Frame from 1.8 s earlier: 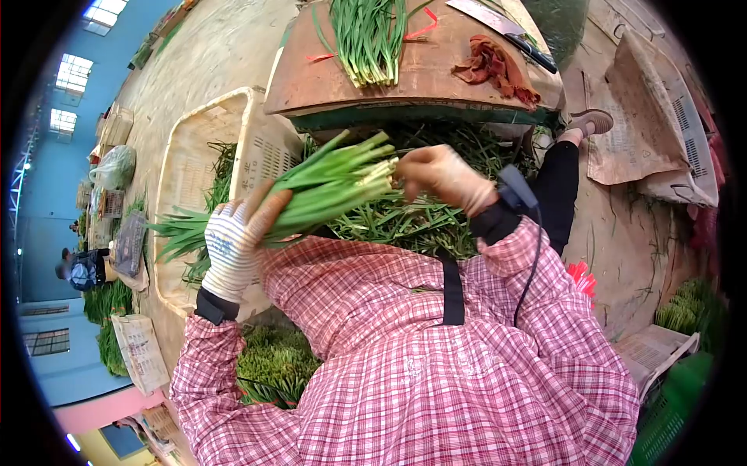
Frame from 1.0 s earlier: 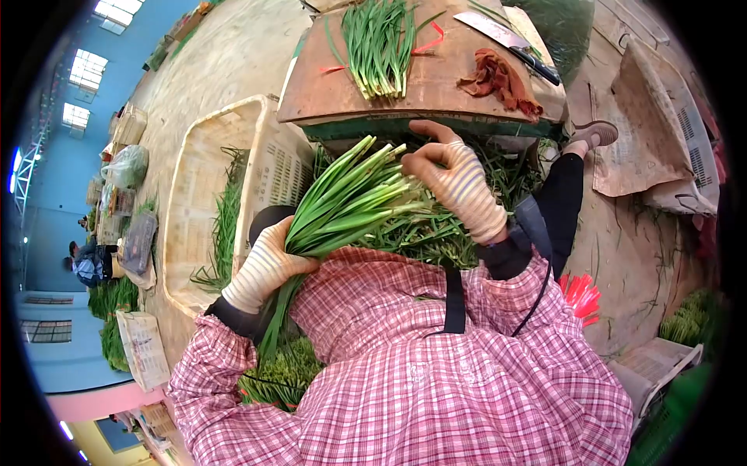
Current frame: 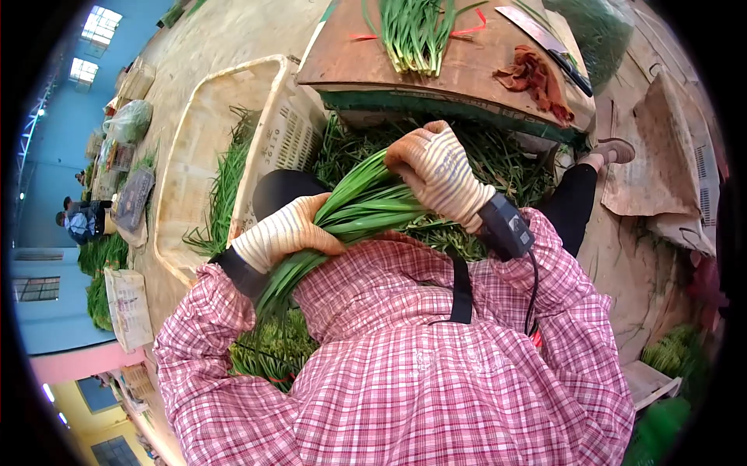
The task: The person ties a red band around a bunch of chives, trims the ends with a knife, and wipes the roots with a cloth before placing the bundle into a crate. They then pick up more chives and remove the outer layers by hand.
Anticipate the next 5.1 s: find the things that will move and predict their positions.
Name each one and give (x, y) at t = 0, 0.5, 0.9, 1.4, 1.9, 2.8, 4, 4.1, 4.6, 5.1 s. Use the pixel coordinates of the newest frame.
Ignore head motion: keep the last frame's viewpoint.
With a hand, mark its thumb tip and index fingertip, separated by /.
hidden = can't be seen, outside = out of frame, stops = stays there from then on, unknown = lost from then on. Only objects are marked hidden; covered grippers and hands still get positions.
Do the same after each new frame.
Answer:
bunch of green chives: (344, 212) (318, 218) (338, 208) (339, 205) (348, 197) (360, 213) (364, 221) (379, 221) (345, 206) (370, 219)
reddish-brown cloth: (533, 79) (533, 79) (533, 79) (533, 79) (533, 79) (533, 79) (533, 79) (533, 79) (532, 72) (455, 150)
left hand: (346, 252)/(359, 208) (312, 264)/(330, 213) (329, 246)/(343, 215) (332, 239)/(346, 215) (340, 228)/(356, 209) (347, 245)/(360, 222) (369, 255)/(377, 223) (385, 266)/(391, 234) (353, 253)/(358, 210) (358, 265)/(370, 225)
right hand: (398, 171)/(391, 162) (502, 137)/(501, 127) (440, 136)/(444, 125) (463, 105)/(453, 109) (436, 147)/(431, 149) (442, 131)/(424, 118) (424, 175)/(423, 171) (424, 164)/(424, 163) (542, 57)/(541, 58) (468, 139)/(464, 123)

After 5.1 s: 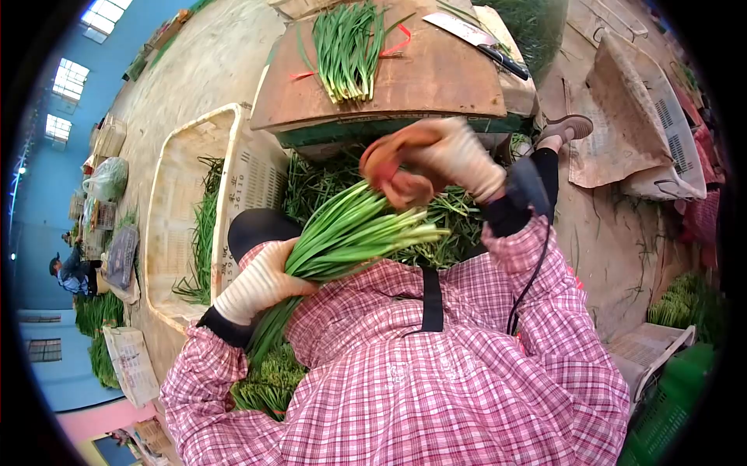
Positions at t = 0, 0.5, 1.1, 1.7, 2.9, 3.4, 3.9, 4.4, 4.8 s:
bunch of green chives: (324, 247) (308, 250) (312, 247) (319, 233) (310, 244) (271, 203) (268, 195) (312, 236) (332, 242)
reddish-brown cloth: (397, 167) (446, 146) (409, 164) (416, 164) (458, 122) (428, 153) (450, 138) (467, 142) (391, 178)
left hand: (321, 290)/(326, 252) (306, 298)/(310, 252) (314, 287)/(324, 248) (317, 266)/(337, 248) (313, 292)/(320, 251) (249, 229)/(249, 183) (236, 225)/(237, 183) (305, 282)/(308, 243) (323, 284)/(334, 247)
right hand: (401, 154)/(396, 140) (446, 129)/(424, 121) (408, 172)/(394, 161) (397, 201)/(394, 133) (446, 109)/(445, 92) (426, 150)/(410, 126) (445, 146)/(439, 109) (455, 133)/(450, 124) (392, 187)/(374, 164)

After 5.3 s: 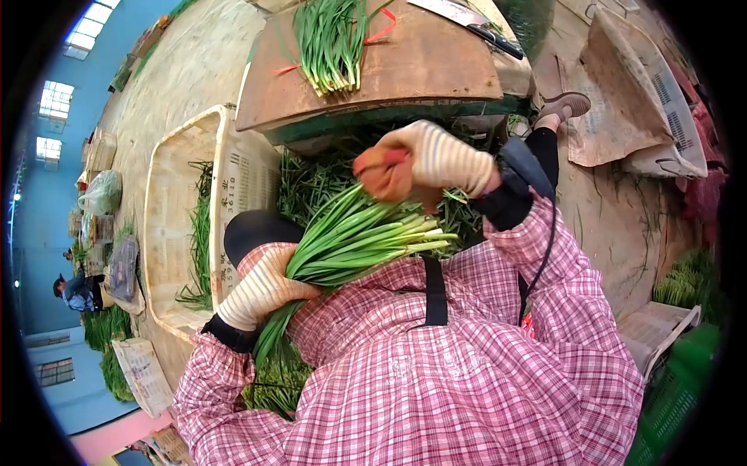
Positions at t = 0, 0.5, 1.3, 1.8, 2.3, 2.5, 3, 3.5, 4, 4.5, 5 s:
bunch of green chives: (329, 250) (315, 250) (295, 219) (394, 112) (391, 55) (291, 273) (206, 219) (176, 27) (222, 35) (199, 125) (205, 149)
reddish-brown cloth: (386, 174) (436, 132) (449, 44) (457, 56) stops
left hand: (322, 295)/(328, 260) (309, 302)/(315, 255) (292, 270)/(306, 240) (408, 182)/(409, 154) (208, 197)/(368, 216) (243, 282)/(345, 264) (226, 262)/(248, 207) (234, 59)/(205, 30) (269, 74)/(242, 51) (214, 120)/(217, 105) (215, 140)/(221, 125)
right hand: (395, 173)/(377, 151) (416, 139)/(403, 125) (437, 21)/(435, 19) (461, 13)/outside outside (298, 408)/(258, 375) (337, 386)/(229, 348) (159, 58)/(165, 29) (220, 68)/(221, 53) (189, 86)/(200, 75) (381, 160)/(372, 152)

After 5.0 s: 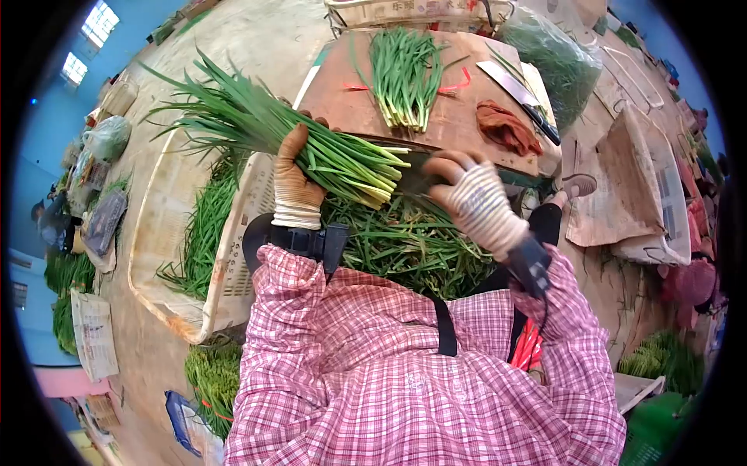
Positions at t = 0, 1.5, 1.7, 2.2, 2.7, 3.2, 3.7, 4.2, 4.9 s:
bunch of green chives: (282, 132) (297, 136) (314, 125) (352, 140) (352, 141) (356, 151) (361, 147) (364, 150) (361, 157)
left hand: (301, 128)/(305, 116) (337, 133)/(330, 132) (360, 128)/(353, 128) (368, 172)/(392, 166) (383, 173)/(393, 164) (373, 175)/(393, 170) (386, 179)/(393, 171) (372, 176)/(392, 170) (373, 183)/(396, 170)
right hand: (442, 203)/(437, 194) (435, 219)/(445, 147) (381, 218)/(394, 163) (382, 209)/(376, 208) (378, 163)/(393, 150) (435, 200)/(438, 193) (435, 200)/(457, 173) (404, 198)/(400, 192) (393, 168)/(407, 160)

